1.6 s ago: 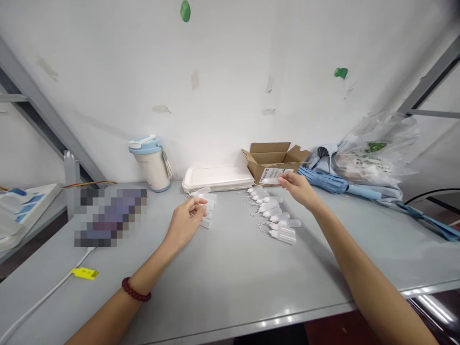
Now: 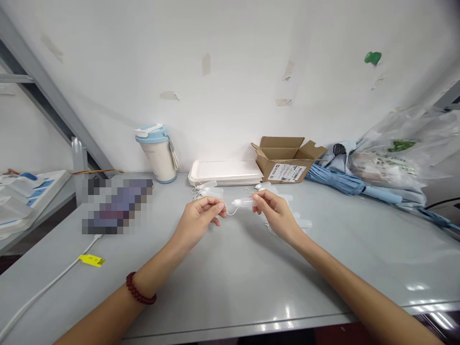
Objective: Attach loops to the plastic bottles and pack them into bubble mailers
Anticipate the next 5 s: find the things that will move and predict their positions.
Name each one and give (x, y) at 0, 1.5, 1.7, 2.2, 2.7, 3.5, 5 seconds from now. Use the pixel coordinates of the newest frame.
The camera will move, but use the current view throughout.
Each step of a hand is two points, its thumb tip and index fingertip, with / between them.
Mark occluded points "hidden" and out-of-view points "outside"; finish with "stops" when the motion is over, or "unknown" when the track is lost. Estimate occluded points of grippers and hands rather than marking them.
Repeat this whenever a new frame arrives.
small translucent plastic bottle with white cap: (244, 202) (243, 204) (242, 206) (241, 209) (245, 200) (206, 186) hidden
left hand: (226, 203)/(226, 208) (225, 204)/(226, 209) (225, 205)/(225, 210) (227, 210)/(226, 216) (222, 201)/(224, 209) (197, 186)/(196, 190) (229, 230)/(232, 217)
right hand: (255, 195)/(252, 203) (253, 197)/(253, 209) (251, 199)/(254, 211) (251, 201)/(252, 212) (256, 194)/(256, 205) (266, 187)/(266, 193) (294, 200)/(284, 193)

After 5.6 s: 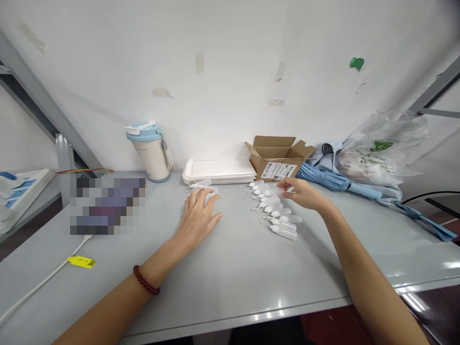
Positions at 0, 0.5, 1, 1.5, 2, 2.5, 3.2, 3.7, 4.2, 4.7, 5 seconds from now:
small translucent plastic bottle with white cap: (275, 192) (261, 184) (244, 195) (245, 196) (242, 199) stops
left hand: (219, 211)/(221, 199) (226, 213)/(228, 204) (220, 203)/(220, 200) (225, 205)/(223, 210) (227, 208)/(226, 212) (227, 208)/(227, 212) (225, 207)/(226, 211) (225, 208)/(226, 212) stops
right hand: (282, 194)/(279, 190) (266, 182)/(265, 178) (254, 194)/(253, 189) (255, 193)/(255, 189) (252, 196)/(252, 192) (249, 198)/(249, 196) (253, 196)/(253, 195) stops

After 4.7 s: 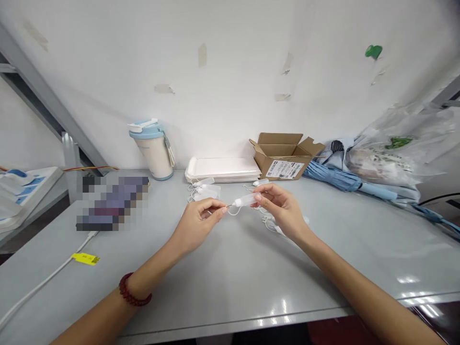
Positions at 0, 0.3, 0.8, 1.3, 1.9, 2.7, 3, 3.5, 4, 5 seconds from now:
small translucent plastic bottle with white cap: (245, 200) (246, 200) (247, 200) (247, 201) (246, 204) (242, 207) (240, 206) (243, 201) (219, 201) hidden
left hand: (229, 209)/(230, 213) (229, 209)/(230, 213) (229, 210)/(231, 215) (230, 211)/(232, 216) (229, 214)/(234, 219) (228, 216)/(232, 222) (224, 204)/(227, 219) (225, 206)/(226, 217) (207, 192)/(206, 202) (183, 188)/(184, 192)
right hand: (257, 196)/(255, 194) (257, 195)/(256, 193) (257, 196)/(256, 193) (257, 195)/(256, 193) (257, 200)/(254, 197) (250, 205)/(250, 202) (249, 205)/(249, 203) (253, 200)/(254, 199) (251, 204)/(252, 208) (282, 190)/(279, 191)

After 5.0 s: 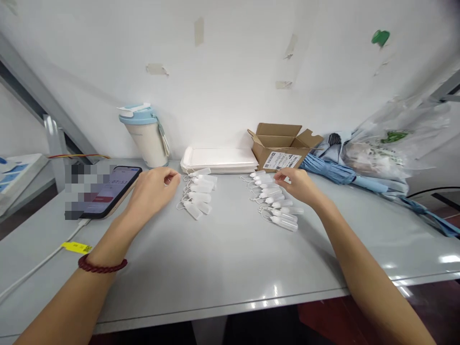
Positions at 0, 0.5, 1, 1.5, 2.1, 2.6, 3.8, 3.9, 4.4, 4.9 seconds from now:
small translucent plastic bottle with white cap: (272, 192) (272, 192) (267, 191) (246, 189) (243, 191) (243, 191) stops
left hand: (179, 178)/(180, 182) (190, 185)/(187, 196) (195, 186)/(194, 196) (224, 200)/(225, 203) (225, 198)/(225, 208) stops
right hand: (279, 181)/(276, 183) (273, 191)/(270, 190) (270, 188)/(268, 188) (254, 184)/(253, 187) (252, 187)/(251, 190) (252, 187)/(251, 190) (256, 185)/(253, 189) stops

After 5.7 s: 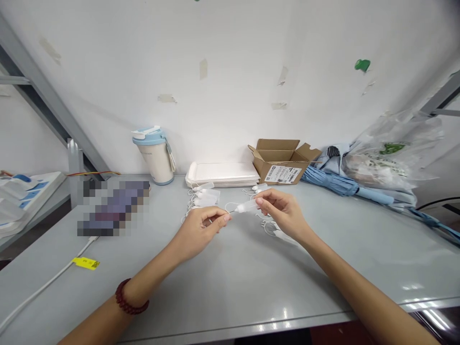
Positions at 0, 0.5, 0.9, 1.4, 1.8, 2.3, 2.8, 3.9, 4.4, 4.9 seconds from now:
right hand: (257, 200)/(254, 204) (257, 200)/(254, 204) (258, 199)/(255, 204) (258, 199)/(255, 205) (258, 199)/(255, 204) (255, 201)/(254, 207) (256, 201)/(254, 206) (253, 203)/(250, 210) stops

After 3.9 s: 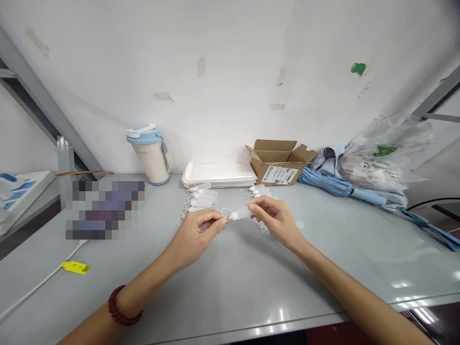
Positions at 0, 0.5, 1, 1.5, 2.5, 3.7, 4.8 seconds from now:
left hand: (227, 220)/(226, 233) (227, 219)/(228, 232) (229, 221)/(228, 228) (227, 224)/(227, 237) (223, 215)/(221, 223) (185, 191)/(185, 184) (217, 212)/(218, 204)
right hand: (250, 205)/(248, 211) (249, 208)/(245, 213) (249, 204)/(246, 209) (247, 212)/(245, 214) (244, 211)/(243, 210) (282, 194)/(278, 197) (279, 203)/(275, 204)

